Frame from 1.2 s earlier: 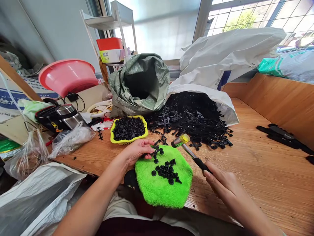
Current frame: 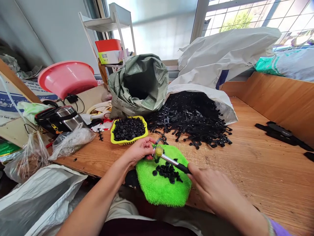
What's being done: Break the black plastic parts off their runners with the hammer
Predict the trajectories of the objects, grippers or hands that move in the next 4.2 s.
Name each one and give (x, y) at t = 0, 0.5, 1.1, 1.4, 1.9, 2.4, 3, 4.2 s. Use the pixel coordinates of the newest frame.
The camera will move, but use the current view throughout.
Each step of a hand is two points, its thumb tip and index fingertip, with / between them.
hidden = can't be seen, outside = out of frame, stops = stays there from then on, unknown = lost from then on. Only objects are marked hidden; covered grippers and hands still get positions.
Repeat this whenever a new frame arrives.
hammer with yellow tip and black grip: (180, 167) (181, 162) (178, 165) (205, 164) (211, 171) (209, 180) (189, 190) (214, 174)
black plastic branched runner: (155, 149) (155, 148) (155, 149) (139, 166) (145, 182) (146, 181) (147, 182) (150, 154)
left hand: (159, 151)/(157, 145) (159, 152)/(156, 145) (160, 151)/(157, 146) (144, 163)/(146, 162) (150, 180)/(153, 179) (152, 175)/(154, 174) (150, 176)/(154, 176) (155, 155)/(149, 154)
right hand: (190, 174)/(189, 176) (190, 171)/(188, 174) (187, 171)/(188, 177) (213, 176)/(209, 180) (218, 183)/(219, 193) (221, 194)/(209, 188) (206, 200)/(198, 200) (219, 184)/(222, 199)

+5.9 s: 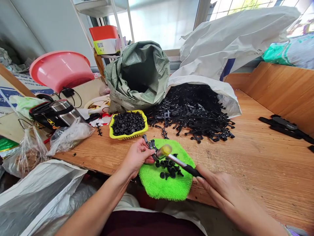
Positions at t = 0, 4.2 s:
hammer with yellow tip and black grip: (186, 168) (250, 168)
left hand: (159, 149)/(149, 148) (173, 135)/(170, 132)
right hand: (201, 177)/(194, 182) (256, 179)/(243, 178)

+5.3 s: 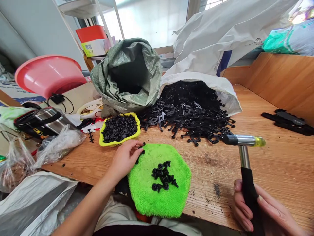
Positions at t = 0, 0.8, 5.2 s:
hammer with yellow tip and black grip: (247, 177) (247, 180) (206, 172)
black plastic branched runner: (140, 151) (132, 154) (130, 173)
left hand: (142, 149)/(143, 147) (151, 178)/(158, 176) (139, 168)/(136, 165)
right hand: (254, 193)/(237, 188) (257, 194)/(240, 189) (213, 194)/(200, 181)

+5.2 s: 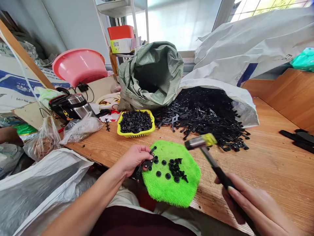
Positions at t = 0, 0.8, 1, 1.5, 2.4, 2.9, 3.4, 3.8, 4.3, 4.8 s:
hammer with yellow tip and black grip: (218, 172) (181, 168) (188, 165) (214, 172) (189, 173) (200, 172) (214, 184) (212, 185) (187, 183) (193, 184)
black plastic branched runner: (148, 161) (147, 160) (147, 160) (157, 155) (156, 154) (150, 153) (149, 181) stops
left hand: (154, 159)/(151, 156) (154, 158)/(149, 155) (155, 156)/(149, 154) (164, 153)/(159, 147) (165, 153)/(157, 146) (159, 148)/(154, 146) (154, 178)/(158, 175) (153, 176)/(158, 175) (152, 176)/(157, 181) (153, 176)/(154, 184)
right hand: (224, 190)/(210, 179) (195, 178)/(191, 181) (201, 178)/(193, 180) (224, 188)/(213, 181) (208, 187)/(201, 189) (215, 190)/(205, 189) (231, 216)/(217, 194) (228, 207)/(217, 201) (208, 199)/(202, 202) (207, 200)/(202, 204)

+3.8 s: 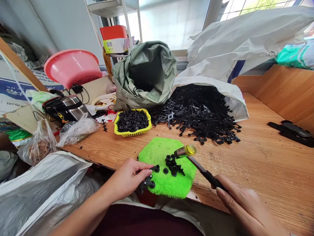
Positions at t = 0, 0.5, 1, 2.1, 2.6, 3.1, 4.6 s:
hammer with yellow tip and black grip: (207, 174) (183, 175) (189, 175) (236, 174) (232, 176) hidden (267, 172)
black plastic branched runner: (148, 177) (148, 176) (149, 176) (155, 150) (156, 155) (155, 156) hidden
left hand: (151, 171)/(156, 170) (151, 170)/(156, 175) (151, 171)/(153, 178) (159, 152)/(156, 150) (161, 157)/(160, 153) (160, 159)/(156, 155) (105, 147)/(105, 145)
right hand: (221, 193)/(211, 189) (203, 187)/(198, 191) (202, 189)/(197, 193) (235, 179)/(228, 176) (231, 181)/(225, 179) unknown

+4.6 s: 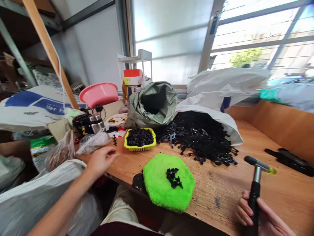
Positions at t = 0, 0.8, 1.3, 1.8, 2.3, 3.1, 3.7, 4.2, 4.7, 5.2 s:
hammer with yellow tip and black grip: (255, 189) (250, 192) (248, 190) (244, 190) (242, 188) (243, 191) (242, 193) (244, 195) (242, 190) (241, 191)
black plastic branched runner: hidden (170, 140) (144, 153) (154, 160) (161, 172) (163, 171) (158, 166) (156, 164) (158, 162) (159, 164)
left hand: (119, 155)/(118, 154) (170, 143)/(171, 142) (146, 158)/(148, 149) (160, 162)/(153, 164) (162, 173)/(173, 171) (169, 172)/(170, 172) (165, 169)/(164, 172) (160, 162)/(158, 162) (162, 162)/(158, 158) (163, 162)/(161, 160)
right hand: (258, 198)/(248, 198) (251, 197)/(243, 198) (250, 199)/(241, 196) (247, 198)/(239, 195) (246, 197)/(238, 194) (245, 197)/(238, 195) (247, 197)/(239, 195) (247, 196)/(239, 195) (245, 196)/(237, 194) (244, 197)/(237, 194)

